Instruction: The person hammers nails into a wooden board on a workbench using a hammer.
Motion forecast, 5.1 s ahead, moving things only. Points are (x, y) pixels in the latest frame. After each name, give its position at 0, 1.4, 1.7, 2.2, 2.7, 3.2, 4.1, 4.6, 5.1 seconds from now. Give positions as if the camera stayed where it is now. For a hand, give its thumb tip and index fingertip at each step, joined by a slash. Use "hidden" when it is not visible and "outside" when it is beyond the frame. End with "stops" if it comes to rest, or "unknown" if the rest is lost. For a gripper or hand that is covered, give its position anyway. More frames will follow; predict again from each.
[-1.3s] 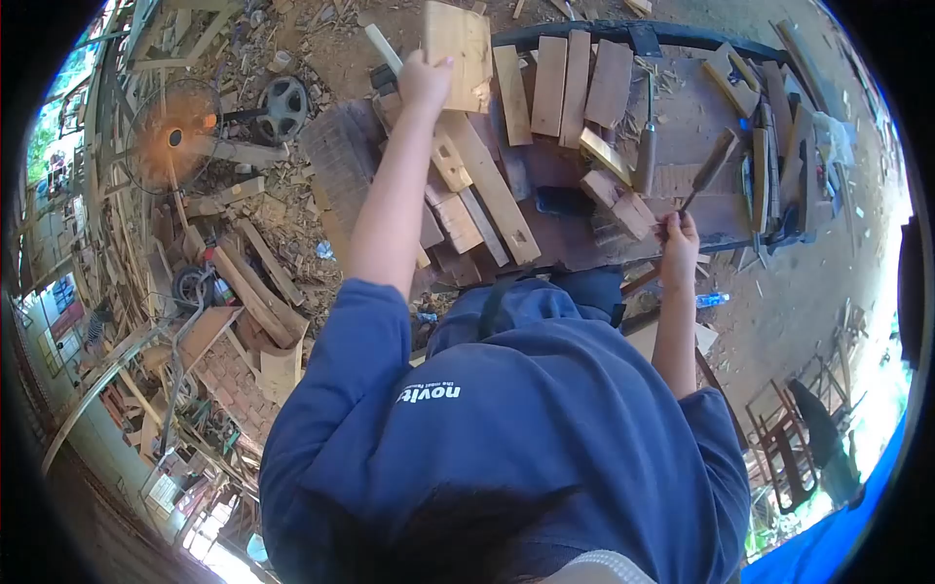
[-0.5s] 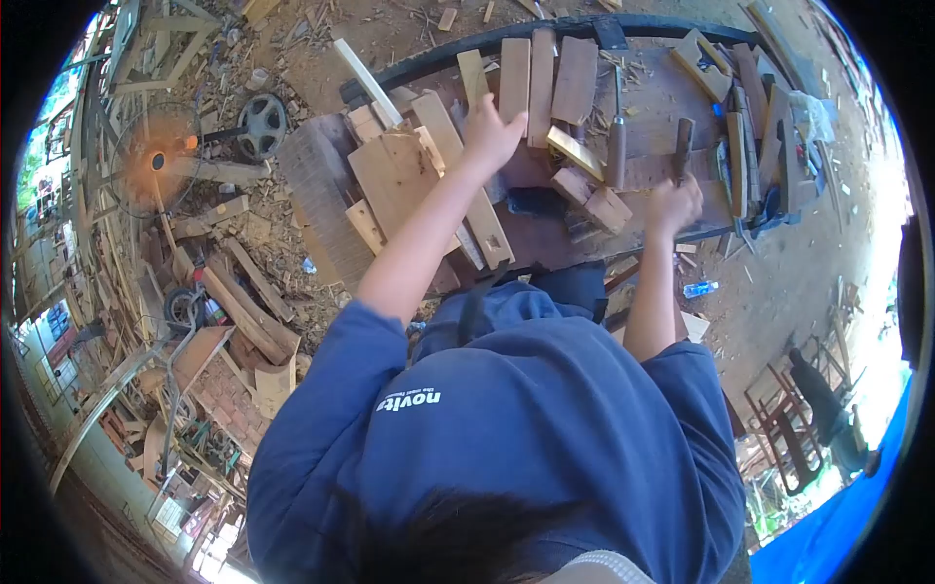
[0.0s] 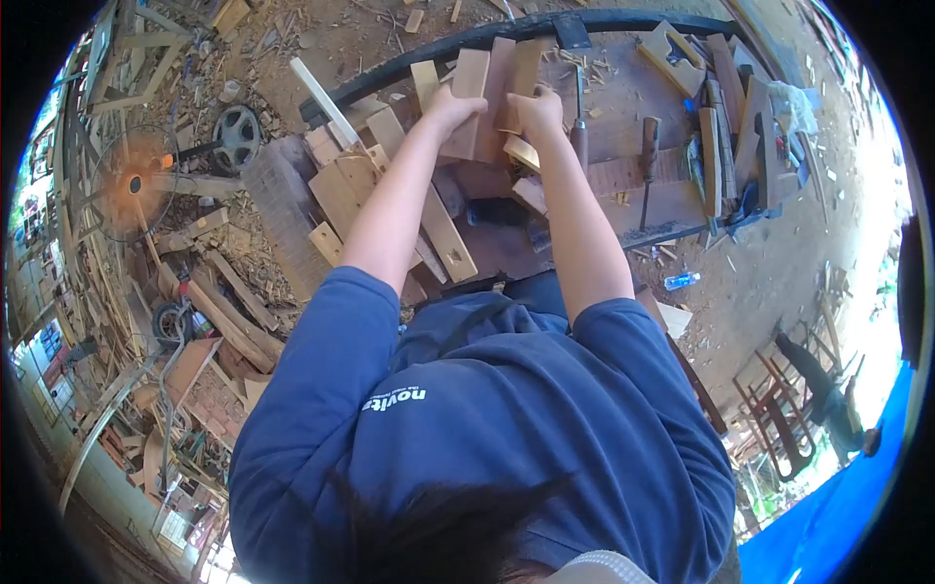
short pale wooden block: (465, 102) (295, 208) (301, 204) (308, 207) stops
long narrow pinkish plank: (497, 91) (497, 91) (497, 91) (345, 214) (347, 231) stops
flat reddish-brown plank: (520, 85) (435, 197) (423, 216) (416, 221) (428, 227) stops
yellowish wooden slat: (427, 88) (427, 88) (427, 88) (427, 88) (426, 99) (409, 142) (408, 186) (410, 208) (410, 208)
thick grooved wooden block: (532, 194) (532, 194) (532, 194) (532, 194) (553, 210) (544, 206) (465, 217) stops
yellow-handled paintbrush: hidden hidden hidden hidden hidden hidden (534, 208) (516, 228) (410, 256)
left hand: (492, 114)/(477, 100) (306, 215)/(282, 217) (315, 204)/(281, 199) (368, 227)/(335, 206) (474, 134)/(439, 95) (441, 179)/(405, 145) (452, 237)/(414, 208) (477, 258)/(455, 243) (395, 249)/(405, 239)
right hand: (512, 96)/(527, 89) (446, 202)/(451, 189) (441, 222)/(448, 209) (438, 228)/(462, 223) (516, 230)/(528, 210) (541, 238)/(572, 207) (539, 231)/(562, 215) (526, 269)/(527, 257) (467, 297)/(492, 259)

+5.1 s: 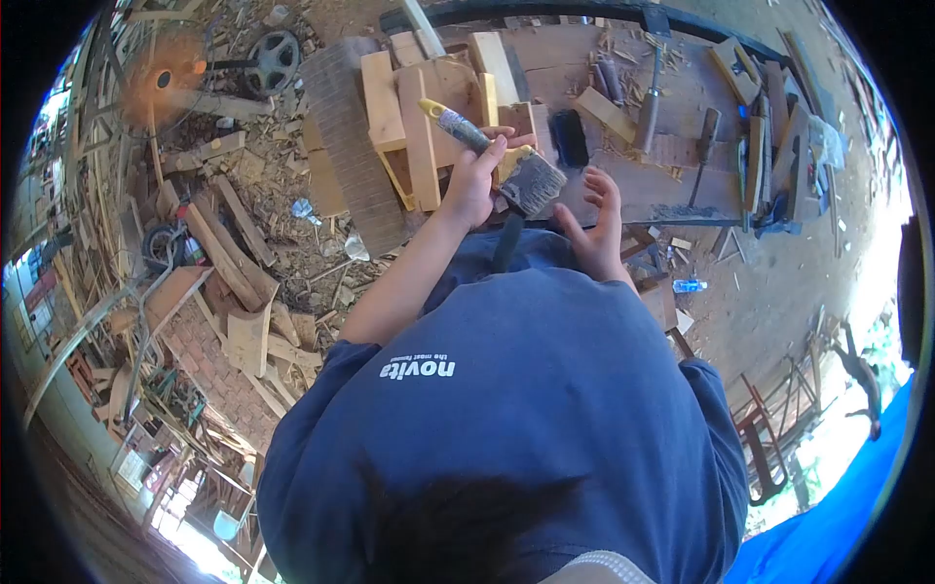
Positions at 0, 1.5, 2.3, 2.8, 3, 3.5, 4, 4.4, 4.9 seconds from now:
yellow-handled paintbrush: (500, 158) (449, 169) (451, 120) (457, 135) (457, 135) (457, 135) (481, 117) (447, 116) (454, 128)
left hand: (499, 137)/(508, 133) (441, 148)/(452, 147) (474, 129)/(454, 98) (539, 205)/(516, 178) (555, 224)/(529, 201) (700, 206)/(685, 164) (533, 139)/(493, 143) (491, 137)/(454, 127) (612, 119)/(632, 89)
right hand: (557, 207)/(589, 175) (516, 206)/(502, 196) (756, 201)/(752, 199) (817, 184)/(819, 189) (808, 175)/(812, 182) (822, 185)/(824, 181) (759, 162)/(751, 150) (772, 193)/(769, 185) (751, 230)/(749, 219)

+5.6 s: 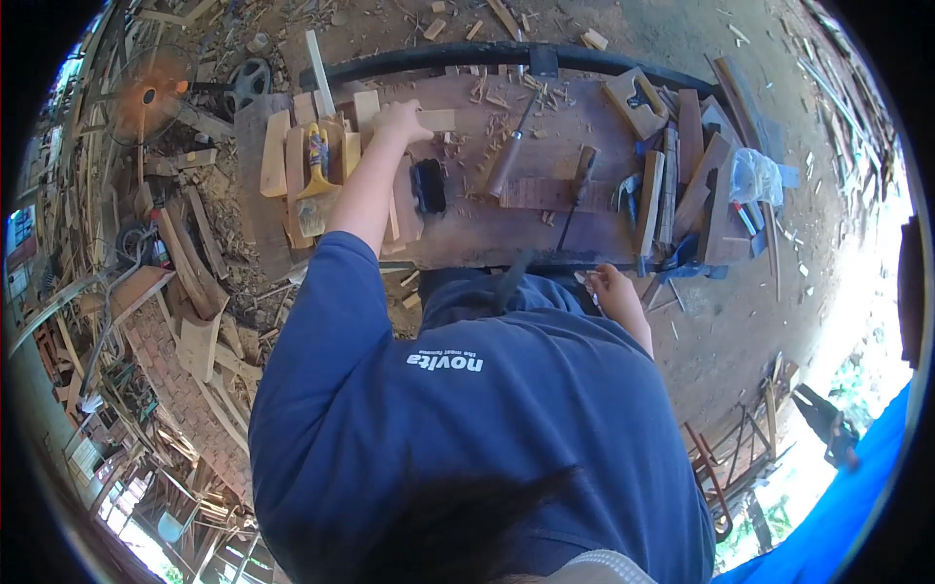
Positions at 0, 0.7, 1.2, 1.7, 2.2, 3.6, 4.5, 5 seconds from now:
chisel with round brown handle: (508, 155) (508, 155) (489, 166) (485, 194) (519, 103) (629, 265) (626, 282) (623, 277)
small pale wooden slat: (428, 121) (406, 120) stops
black phone: (428, 187) (428, 187) (428, 172) (431, 163) (435, 152) stops
left hand: (430, 133)/(414, 109) (417, 128)/(381, 122) (444, 178)/(420, 154) (434, 175)/(422, 148) (483, 206)/(471, 174) (525, 156)/(535, 124) (585, 133)/(598, 121) (474, 76)/(480, 54)
right hand: (595, 277)/(598, 270) (525, 147)/(516, 131) (511, 156)/(490, 143) (493, 187)/(484, 174) (534, 96)/(540, 103) (642, 276)/(629, 283) (637, 294)/(626, 300) (635, 287)/(624, 292)

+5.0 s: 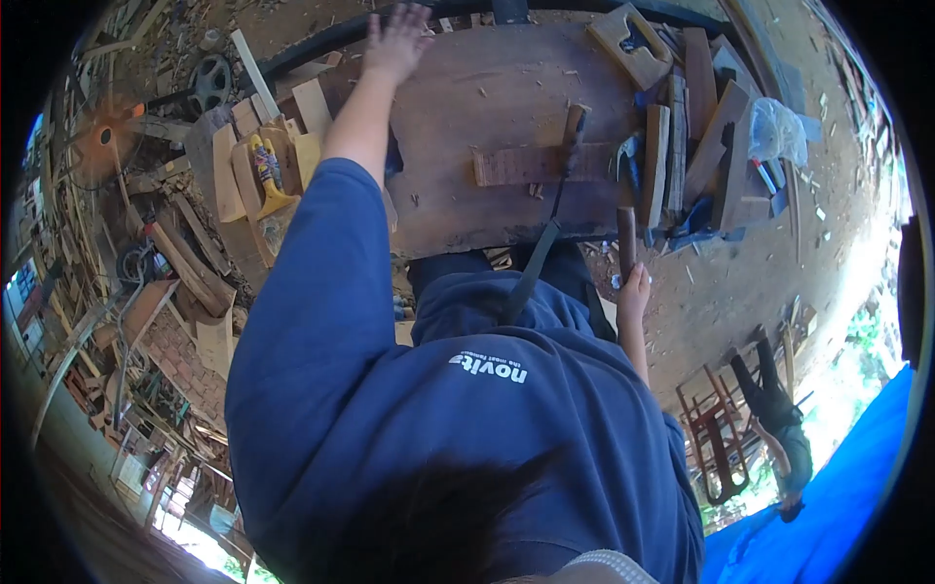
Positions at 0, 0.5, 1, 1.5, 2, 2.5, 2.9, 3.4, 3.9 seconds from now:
chisel with round brown handle: (628, 248) (612, 237) (606, 231) (590, 215) (404, 150) (428, 149) stops
slim brown wooden plane: (654, 165) (654, 165) (654, 165) (654, 165) (654, 165) (663, 155) (677, 142) (518, 157) (311, 204)
weathered grey wooden plane: (676, 143) (676, 143) (676, 143) (676, 143) (676, 143) (681, 134) (693, 124) (550, 131) (323, 162)
left hand: (425, 38)/(427, 10) (507, 193)/(525, 184) (521, 230)/(533, 197) (434, 266)/(424, 272) (429, 280)/(424, 274) (441, 258)/(433, 242) (413, 295)/(410, 286) (388, 328)/(388, 324) (370, 335)/(365, 328)
right hand: (640, 265)/(629, 266) (620, 254)/(618, 258) (613, 250)/(613, 254) (599, 245)/(605, 242) (431, 190)/(430, 176) (650, 171)/(695, 157) (660, 166)/(698, 160) (526, 170)/(536, 134) (307, 212)/(341, 178)

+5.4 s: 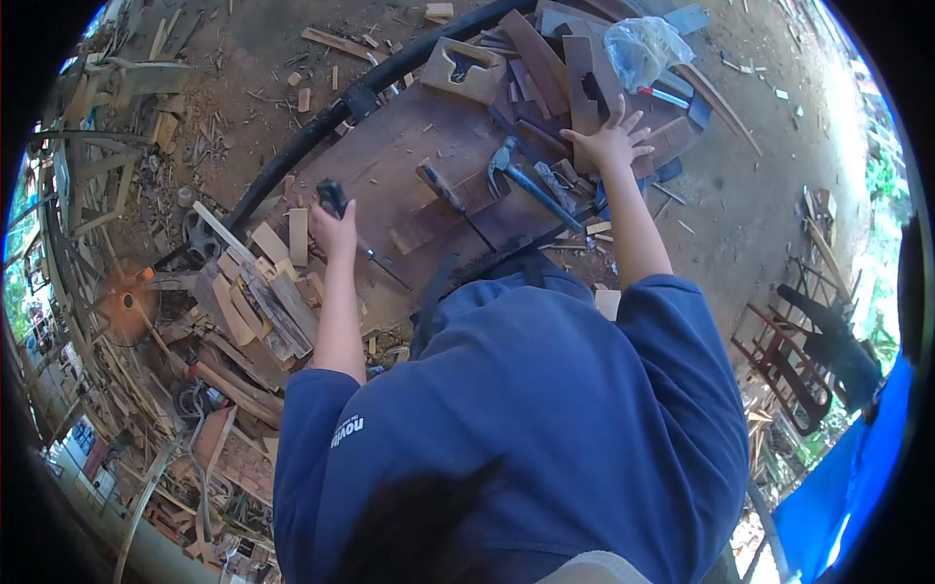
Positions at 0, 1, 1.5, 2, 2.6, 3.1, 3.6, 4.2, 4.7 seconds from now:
black phone: (333, 200) (516, 88) (516, 88) (516, 88) (516, 88) (516, 88) hidden hidden hidden
large wooden hand plane: (592, 99) (458, 144) (355, 293) (360, 331) (371, 341) (371, 338) (361, 345) (245, 363) (247, 344)
long dark brown plank: (536, 63) (536, 63) (544, 65) (549, 69) (555, 78) (561, 77) (614, 35) (411, 128) (289, 295)
left hand: (354, 201)/(321, 203) (475, 169)/(481, 142) (356, 291)/(364, 271) (354, 331)/(357, 312) (361, 342)/(363, 325) (360, 339)/(363, 323) (353, 347)/(355, 325) (243, 362)/(234, 357) (249, 355)/(233, 354)
right hand: (576, 132)/(624, 99) (488, 214)/(507, 151) (549, 90)/(577, 73) (542, 104)/(573, 75) (546, 113)/(560, 58) (560, 100)/(571, 59) (602, 39)/(619, 18) (376, 140)/(381, 94) (265, 330)/(256, 298)

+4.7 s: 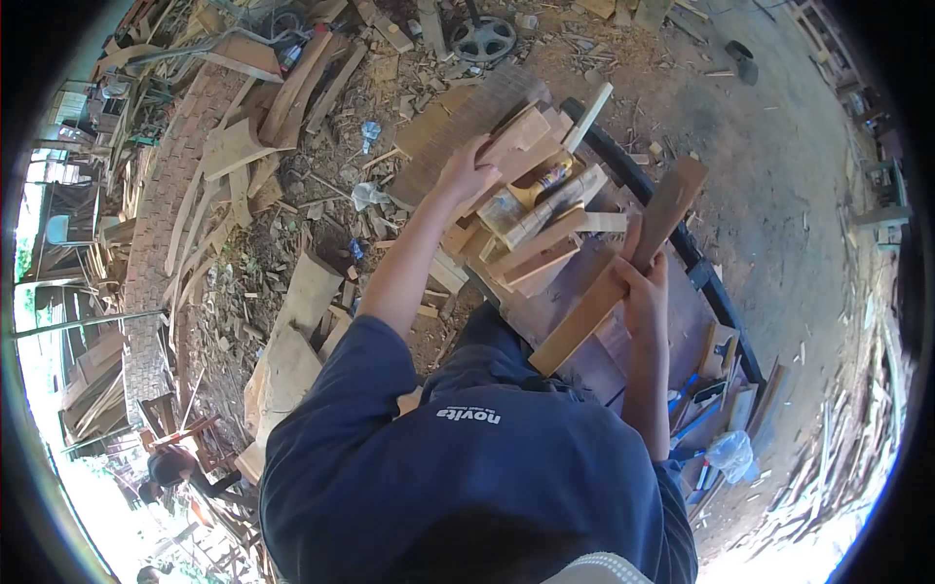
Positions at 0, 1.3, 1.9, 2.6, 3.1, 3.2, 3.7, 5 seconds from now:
thick grooved wooden block: (541, 264) (541, 264) (541, 264) (541, 264) (541, 264) (541, 264) (555, 270) (566, 257)
large wooden hand plane: (494, 158) (464, 152) stops
long dark brown plank: (621, 267) (580, 288) (570, 258) (555, 216) stops
weathered grey wooden plane: (552, 206) (552, 206) (552, 206) (441, 113) (456, 115) (460, 115) (457, 120) (459, 125)
left hand: (492, 165)/(481, 136) (478, 140)/(460, 118) (507, 205)/(498, 170) (448, 126)/(431, 101) (457, 119)/(449, 108) (460, 117)/(452, 107) (460, 134)/(454, 117) (457, 134)/(449, 129)
right hand: (619, 259)/(639, 244) (560, 300)/(580, 308) (555, 288)/(564, 283) (558, 297)/(564, 291) (548, 303)/(555, 300) (553, 300)/(559, 298) (547, 291)/(555, 292) (567, 264)/(570, 264)

